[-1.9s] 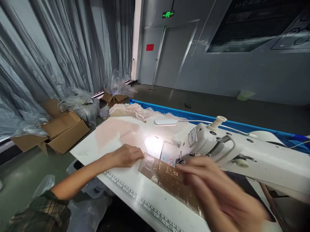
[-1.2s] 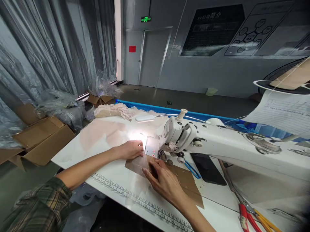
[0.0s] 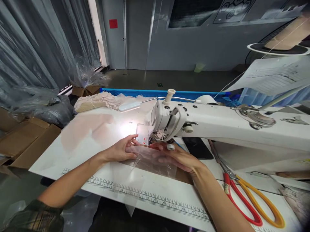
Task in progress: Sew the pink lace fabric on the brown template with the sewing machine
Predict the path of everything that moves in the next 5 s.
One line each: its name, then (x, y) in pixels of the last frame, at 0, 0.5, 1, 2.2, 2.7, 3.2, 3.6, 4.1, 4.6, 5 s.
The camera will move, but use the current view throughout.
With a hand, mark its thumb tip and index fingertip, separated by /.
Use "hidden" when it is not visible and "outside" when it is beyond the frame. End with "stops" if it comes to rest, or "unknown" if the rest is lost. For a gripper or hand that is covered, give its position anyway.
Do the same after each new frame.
sheer pink lace fabric piece: (140, 169) (142, 168) (141, 186) (146, 156) (147, 173) (146, 157) (140, 158) (132, 155) stops
left hand: (139, 158)/(140, 136) (137, 150)/(136, 144) (147, 187)/(141, 179) (134, 135)/(128, 138) (140, 160)/(132, 157) (131, 141)/(131, 137) (136, 149)/(133, 153) (129, 152)/(130, 141) (130, 149)/(127, 136) (129, 149)/(127, 136)
right hand: (158, 149)/(153, 147) (168, 177)/(150, 154) (145, 195)/(137, 183) (158, 142)/(158, 148) (163, 202)/(162, 197) (161, 147)/(170, 154) (148, 157)/(149, 158) (146, 159)/(138, 154) (157, 151)/(148, 147) (154, 156)/(145, 150)

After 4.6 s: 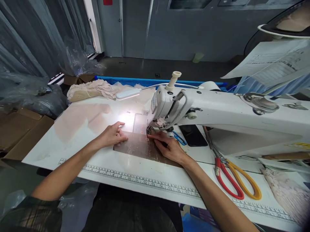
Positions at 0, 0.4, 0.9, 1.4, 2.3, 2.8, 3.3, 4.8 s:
sheer pink lace fabric piece: (135, 144) (133, 144) (133, 144) (134, 143) (138, 144) (137, 144) (138, 144) (140, 139)
left hand: (128, 139)/(126, 126) (127, 138)/(125, 126) (128, 136)/(125, 126) (134, 131)/(133, 130) (144, 137)/(146, 130) (144, 137)/(145, 131) (145, 134)/(142, 130) (140, 149)/(137, 150)
right hand: (156, 140)/(147, 136) (153, 144)/(143, 139) (154, 148)/(144, 142) (152, 151)/(142, 148) (153, 147)/(145, 142) (153, 147)/(145, 142) (152, 146)/(146, 139) (162, 136)/(158, 141)

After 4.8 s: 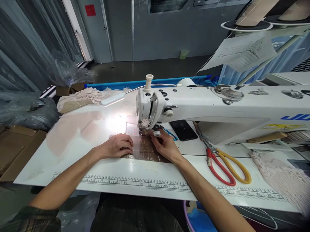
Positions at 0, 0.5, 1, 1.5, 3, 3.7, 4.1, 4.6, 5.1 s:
sheer pink lace fabric piece: (132, 141) (133, 144) (133, 145) (133, 145) (132, 141) (131, 137) (131, 133) (131, 129) (130, 127)
left hand: (133, 151)/(131, 152) (133, 147)/(133, 149) (134, 152)/(135, 154) (134, 154)/(134, 155) (132, 161)/(134, 153) (135, 154)/(136, 145) (135, 150)/(137, 140) (135, 147)/(138, 136) (136, 147)/(136, 135)
right hand: (153, 135)/(150, 140) (151, 138)/(145, 137) (148, 144)/(140, 137) (149, 144)/(139, 138) (147, 145)/(139, 140) (146, 143)/(140, 136) (147, 144)/(139, 138) (148, 142)/(142, 136) (157, 133)/(154, 140)

